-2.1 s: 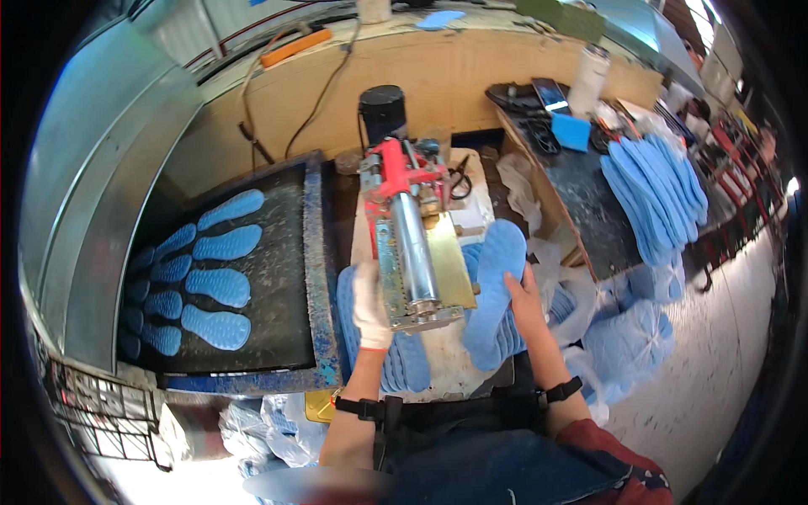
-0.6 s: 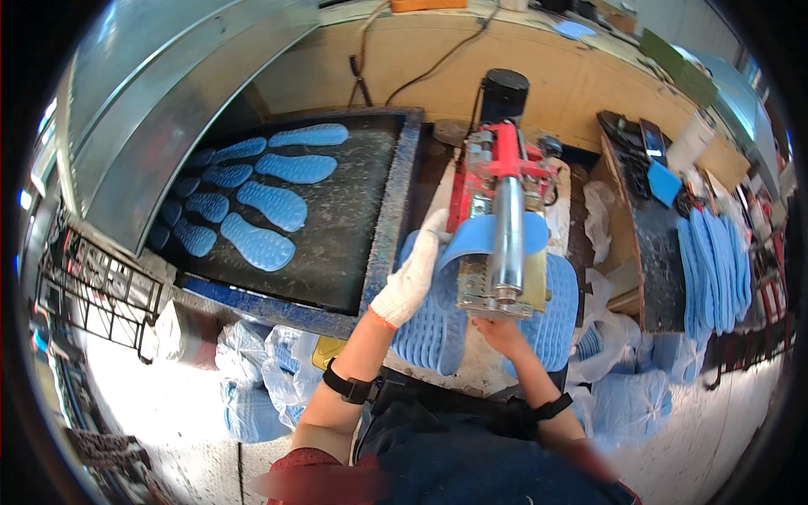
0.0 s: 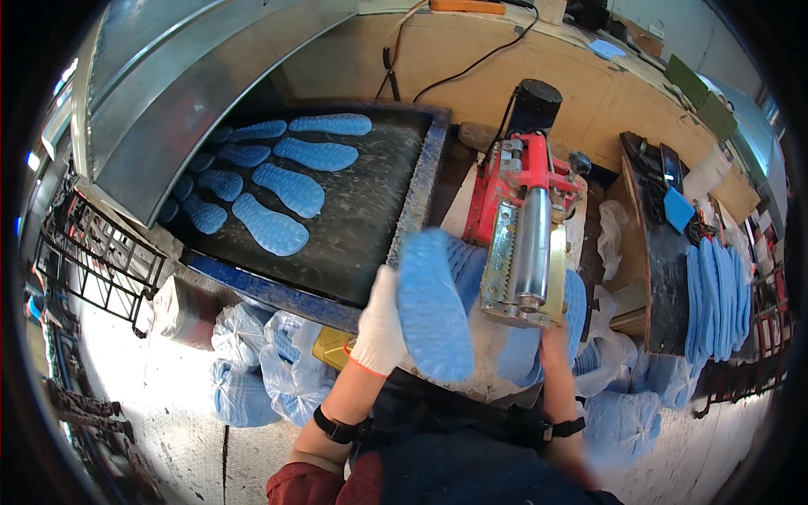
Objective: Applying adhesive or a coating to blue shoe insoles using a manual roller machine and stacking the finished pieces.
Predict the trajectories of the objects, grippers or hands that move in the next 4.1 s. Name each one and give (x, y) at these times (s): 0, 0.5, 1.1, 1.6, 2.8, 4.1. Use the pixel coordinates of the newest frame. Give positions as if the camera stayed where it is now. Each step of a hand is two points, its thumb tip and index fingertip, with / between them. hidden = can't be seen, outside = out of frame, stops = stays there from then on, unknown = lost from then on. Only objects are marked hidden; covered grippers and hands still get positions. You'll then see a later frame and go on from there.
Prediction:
blue insole: (433, 306) (374, 248) (329, 234) stops
blue insole: hidden (552, 334) (479, 358) hidden (521, 331) (549, 261)
left hand: (385, 266)/(420, 264) (358, 249)/(334, 239) (465, 333)/(467, 320) (483, 230)/(500, 209) (451, 325)/(463, 275) (427, 181)/(483, 177)
right hand: (539, 309)/(539, 298) (558, 313)/(557, 302) (501, 358)/(490, 346) (518, 346)/(508, 334) (534, 374)/(526, 346) (588, 305)/(595, 295)

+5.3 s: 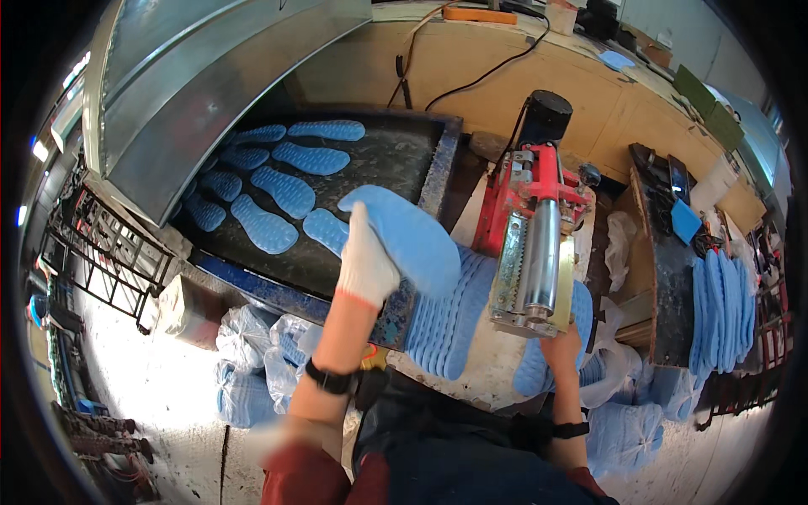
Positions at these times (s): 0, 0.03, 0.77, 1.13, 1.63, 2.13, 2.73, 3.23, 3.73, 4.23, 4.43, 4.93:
blue insole: (404, 236) (400, 226) (360, 197) stops
blue insole: hidden hidden (558, 324) (596, 278) (547, 262) (538, 255) (459, 297) (395, 171) (390, 163) stops
blue insole: hidden hidden hidden hidden hidden hidden hidden hidden (568, 327) (593, 279) (581, 269) (548, 256)
left hand: (363, 206)/(392, 209) (362, 193)/(388, 198) (381, 206)/(377, 191) (427, 270)/(429, 244) (459, 239)/(463, 198) (474, 221)/(474, 199) (430, 278)/(457, 287) (359, 149)/(383, 142) (360, 134)/(371, 139) (400, 231)/(391, 207) (415, 248)/(409, 220) (480, 210)/(490, 175)
right hand: (546, 330)/(551, 320) (547, 331)/(551, 320) (559, 315)/(562, 306) (599, 306)/(610, 283) (579, 298)/(593, 271) (554, 316)/(556, 308) (468, 324)/(477, 301) (496, 315)/(501, 303) (580, 316)/(581, 300) (593, 309)/(602, 287) (600, 298)/(601, 274) (580, 292)/(598, 261)

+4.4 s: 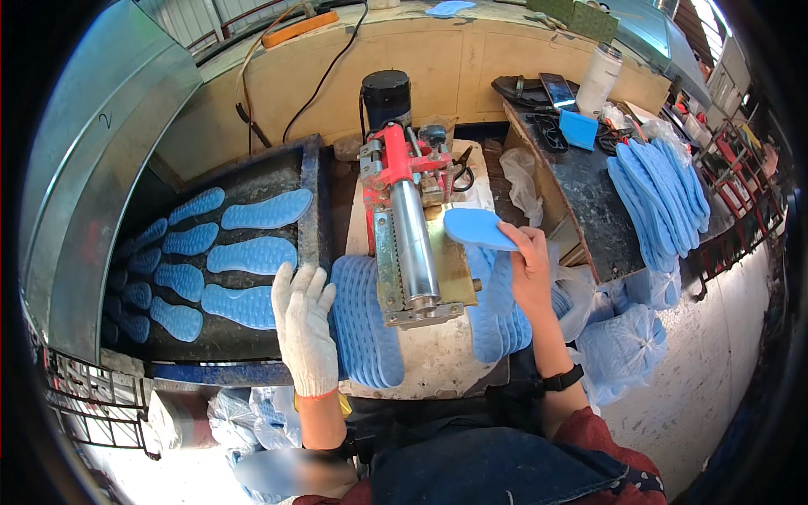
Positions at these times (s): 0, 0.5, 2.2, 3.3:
blue insole: (482, 230) (439, 235) (266, 174) (261, 181)
left hand: (293, 293)/(286, 266) (313, 239)/(330, 192) (239, 171)/(256, 161) (349, 260)/(339, 261)
right hand: (516, 249)/(504, 226) (489, 253)/(491, 217) (486, 292)/(491, 272) (485, 288)/(524, 254)

